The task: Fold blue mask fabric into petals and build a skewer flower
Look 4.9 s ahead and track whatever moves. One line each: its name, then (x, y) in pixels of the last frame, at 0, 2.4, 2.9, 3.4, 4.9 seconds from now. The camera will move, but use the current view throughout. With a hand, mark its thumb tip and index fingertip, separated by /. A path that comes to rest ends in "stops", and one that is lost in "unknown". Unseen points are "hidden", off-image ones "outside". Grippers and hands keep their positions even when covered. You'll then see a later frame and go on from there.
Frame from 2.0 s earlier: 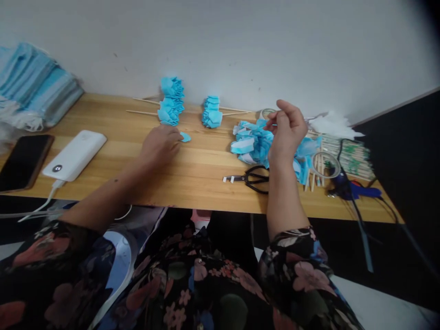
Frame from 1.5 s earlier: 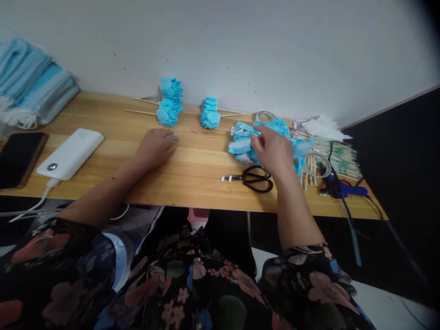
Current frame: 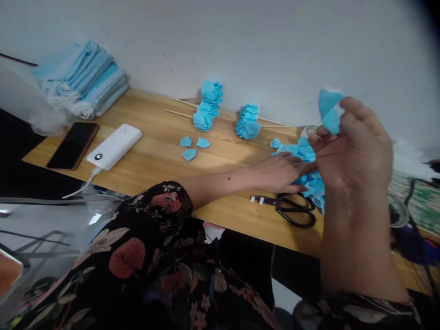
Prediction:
blue and white mask fabric piece: (331, 109) hidden hidden (262, 165) (242, 145)

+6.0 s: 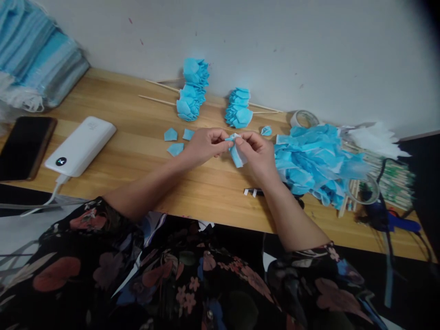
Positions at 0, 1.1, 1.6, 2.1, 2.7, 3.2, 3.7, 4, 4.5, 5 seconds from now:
blue and white mask fabric piece: (234, 149) (225, 133) (227, 130) (227, 128) (224, 133) (234, 131) (233, 134) (232, 136) (236, 137) (238, 137)
left hand: (233, 145)/(226, 148) (224, 123)/(214, 130) (228, 130)/(221, 130) (228, 136)/(224, 133) (228, 143)/(227, 131) (230, 124)/(225, 134) (232, 133)/(226, 143) (233, 135)/(224, 145) (232, 133)/(227, 146) (233, 142)/(227, 148)
right hand: (234, 137)/(234, 143) (234, 143)/(234, 120) (231, 146)/(228, 145) (234, 140)/(237, 143) (237, 137)/(233, 130) (234, 138)/(234, 137) (233, 138)/(232, 138) (233, 138)/(231, 138) (237, 134)/(237, 140) (239, 134)/(238, 140)

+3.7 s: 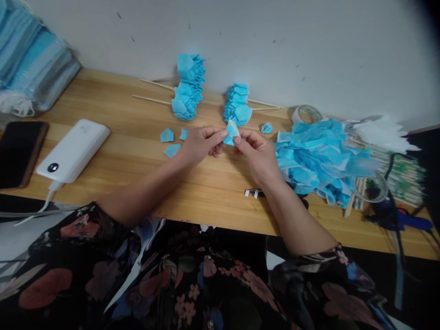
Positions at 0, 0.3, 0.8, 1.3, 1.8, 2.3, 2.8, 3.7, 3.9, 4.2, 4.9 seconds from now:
blue and white mask fabric piece: (231, 133) (230, 135) (234, 136) (236, 136) (233, 144) (231, 144) (226, 132) (230, 135) (231, 138) (233, 137) (232, 147)
left hand: (231, 132)/(224, 143) (231, 134)/(222, 144) (230, 132)/(226, 146) (231, 141)/(226, 148) (234, 141)/(225, 150) (233, 138)/(225, 147) (227, 129)/(222, 140) (233, 137)/(225, 146) (234, 141)/(225, 147) (236, 138)/(229, 145) (236, 143)/(230, 152)
right hand: (231, 137)/(231, 137) (231, 137)/(230, 137) (235, 133)/(236, 139) (237, 133)/(237, 139) (232, 135)/(233, 142) (240, 130)/(239, 131) (226, 147)/(226, 147) (236, 133)/(233, 134) (231, 136)/(234, 144) (233, 135)/(235, 142) (236, 135)/(236, 140)

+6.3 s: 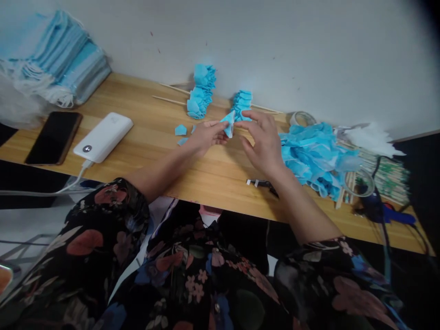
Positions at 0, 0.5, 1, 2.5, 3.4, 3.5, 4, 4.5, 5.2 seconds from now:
blue and white mask fabric piece: (229, 123) (230, 124) (232, 126) (236, 128) (236, 129) (236, 129) (238, 137) (235, 137) (233, 135)
left hand: (232, 120)/(229, 129) (233, 121)/(232, 129) (235, 124)/(234, 132) (240, 128)/(238, 135) (242, 132)/(239, 136) (241, 133)/(239, 136) (242, 139)/(239, 144) (240, 139)/(239, 142) (241, 134)/(239, 138)
right hand: (240, 136)/(232, 127) (235, 137)/(229, 136) (235, 139)/(234, 136) (238, 137)/(238, 140) (238, 137)/(240, 136) (237, 138)/(240, 137) (238, 134)/(239, 134) (243, 135)/(238, 135) (243, 136)/(233, 135)

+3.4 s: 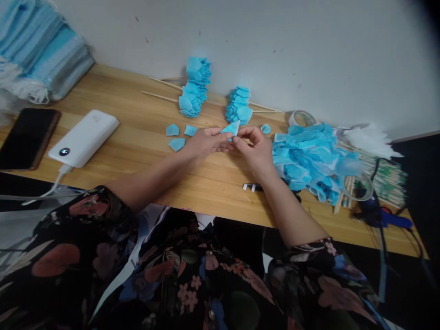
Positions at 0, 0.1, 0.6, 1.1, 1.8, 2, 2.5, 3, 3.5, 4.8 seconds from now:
blue and white mask fabric piece: (232, 129) (232, 129) (234, 138) (231, 138) (229, 136) (229, 136) (225, 132) (229, 132) (229, 132) (232, 138)
right hand: (233, 138)/(236, 137) (233, 139)/(236, 138) (234, 135)/(235, 135) (239, 136)/(233, 136) (239, 138)/(228, 136) (238, 137)/(228, 136) (236, 141)/(228, 134) (231, 142)/(227, 141) (233, 138)/(232, 140) (240, 136)/(237, 138)

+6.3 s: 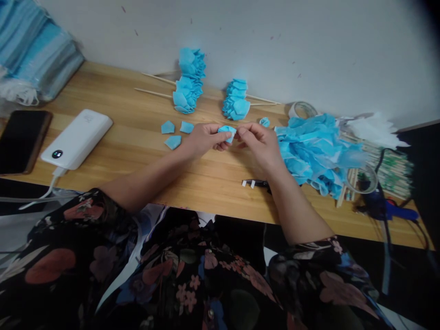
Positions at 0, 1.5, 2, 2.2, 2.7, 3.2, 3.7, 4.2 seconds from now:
black scissors: (262, 184) (268, 184) (269, 183) (269, 183) (269, 184) (268, 198) (269, 196) (265, 204)
right hand: (236, 129)/(235, 136) (254, 186)/(252, 184) (254, 184)/(251, 184) (255, 184)/(252, 183) (257, 185)/(251, 182) (257, 205)/(249, 198) (261, 201)/(243, 194) (257, 211)/(247, 202)

